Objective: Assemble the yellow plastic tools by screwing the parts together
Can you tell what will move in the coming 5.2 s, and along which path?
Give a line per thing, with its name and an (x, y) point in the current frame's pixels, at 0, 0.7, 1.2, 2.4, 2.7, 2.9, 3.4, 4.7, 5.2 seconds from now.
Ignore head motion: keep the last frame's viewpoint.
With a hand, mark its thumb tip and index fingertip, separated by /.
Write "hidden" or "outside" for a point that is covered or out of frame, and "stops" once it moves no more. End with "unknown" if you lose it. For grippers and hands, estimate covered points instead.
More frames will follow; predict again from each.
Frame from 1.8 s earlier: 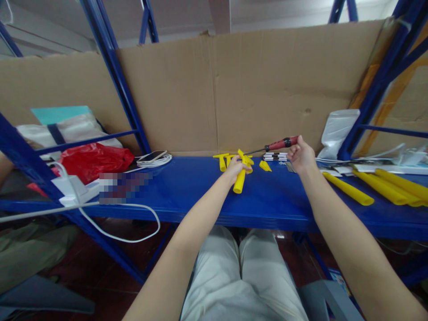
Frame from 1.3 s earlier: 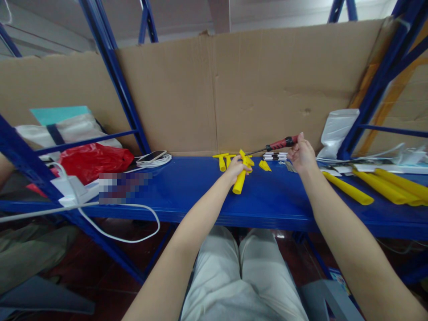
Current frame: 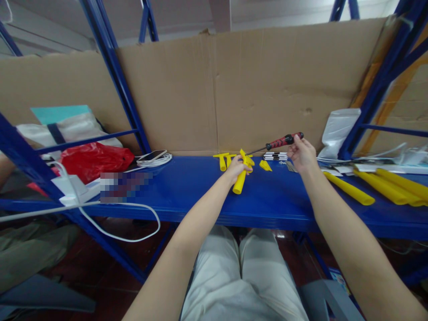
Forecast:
red and black screwdriver: (277, 143) (280, 145) (282, 146) (280, 145) (282, 147) (282, 151) (278, 156) (247, 175) (259, 174)
right hand: (293, 131)/(296, 141) (296, 130)/(303, 144) (297, 132)/(305, 146) (295, 131)/(302, 144) (299, 132)/(306, 146) (298, 133)/(305, 145) (288, 138)/(297, 147) (253, 176)/(258, 175) (256, 168)/(259, 171)

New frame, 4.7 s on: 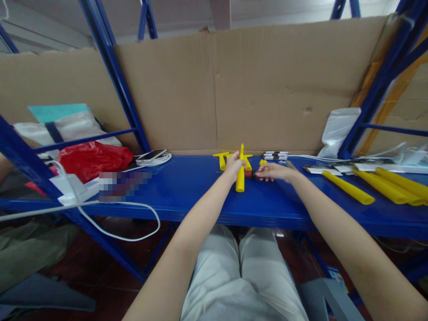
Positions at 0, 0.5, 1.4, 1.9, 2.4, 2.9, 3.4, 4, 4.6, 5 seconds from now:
yellow T-shaped scraper: (241, 172) (245, 173) (254, 171) (254, 174) (253, 173) (254, 172) stops
left hand: (245, 164)/(243, 149) (252, 169)/(244, 150) (257, 169)/(252, 155) (256, 171)/(261, 169) (253, 167)/(258, 166) (255, 164)/(259, 166) stops
right hand: (253, 175)/(258, 174) (256, 168)/(259, 170) (267, 156)/(267, 159) (266, 158)/(263, 160) (262, 161)/(261, 160) (269, 158)/(268, 157) (283, 154)/(282, 148) (278, 154)/(279, 154) (276, 155)/(279, 154) (278, 147)/(281, 146)

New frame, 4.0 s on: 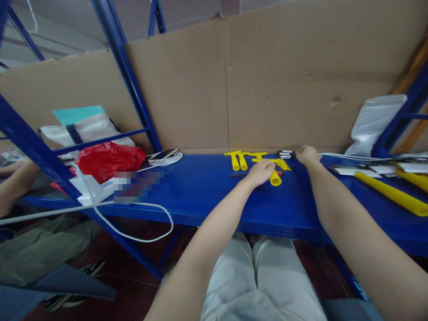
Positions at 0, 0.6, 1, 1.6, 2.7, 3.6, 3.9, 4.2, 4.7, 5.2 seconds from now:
yellow T-shaped scraper: (273, 174) (273, 174) (273, 173) (271, 173) (268, 173) (259, 173) (258, 173) (254, 163) (245, 157) (250, 155)
black and white card sleeve: (292, 152) (291, 152) (292, 143) (277, 156) (280, 155) (280, 146) (282, 146) (284, 142) (283, 148) (274, 151)
left hand: (272, 163)/(277, 168) (273, 164)/(276, 167) (272, 164)/(276, 166) (272, 164)/(268, 160) (267, 164)/(267, 160) (266, 167)/(259, 160) (267, 168)/(265, 164) (258, 157)/(257, 156) (236, 146)/(235, 152) (241, 145)/(243, 150)
right hand: (296, 152)/(297, 152) (294, 153)/(297, 152) (297, 144)/(299, 143) (281, 155)/(282, 153) (281, 166)/(285, 159) (293, 145)/(294, 147) (296, 144)/(299, 147) (292, 149)/(295, 146) (296, 146)/(297, 148) (282, 149)/(287, 152)

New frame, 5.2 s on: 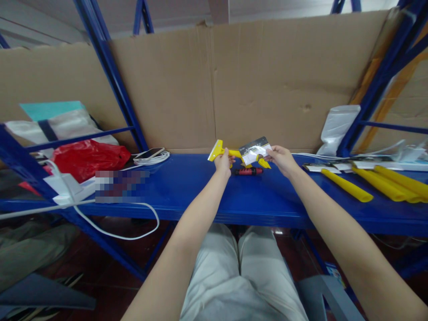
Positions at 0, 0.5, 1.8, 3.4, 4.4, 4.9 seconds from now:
yellow T-shaped scraper: (235, 154) (252, 163) (260, 170) (255, 163) (342, 171) (350, 179)
black and white card sleeve: (255, 151) (249, 153) (248, 158) (248, 155) (328, 158) (323, 165)
left hand: (226, 145)/(229, 150) (245, 152)/(243, 152) (239, 160)/(236, 153) stops
right hand: (262, 149)/(267, 152) (256, 152)/(260, 154) (253, 163)/(254, 156) (256, 163)/(251, 163) (336, 167)/(328, 165) (332, 171)/(330, 167)

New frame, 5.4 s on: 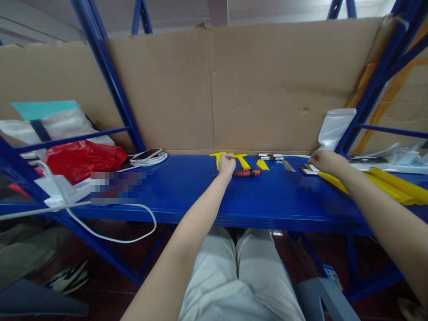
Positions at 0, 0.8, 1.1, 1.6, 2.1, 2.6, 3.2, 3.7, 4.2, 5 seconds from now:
yellow T-shaped scraper: (243, 162) (243, 162) (243, 162) (241, 162) (241, 160) (245, 157) (268, 157) (265, 164) (262, 163) (255, 160)
left hand: (232, 161)/(232, 156) (240, 168)/(244, 165) (241, 169)/(244, 162) (240, 168)/(243, 159) (244, 164)/(245, 157) (248, 161)/(251, 157) (248, 170)/(255, 161) (257, 174)/(259, 164) (256, 176)/(259, 166) (243, 172)/(249, 161)
right hand: (310, 160)/(311, 161) (248, 165)/(245, 166) (248, 166)/(243, 164) (247, 165)/(241, 162) (247, 163)/(244, 156) (254, 156)/(255, 151) (276, 146)/(273, 143) (272, 149)/(264, 147) (271, 148)/(266, 150) (268, 152)/(264, 153)

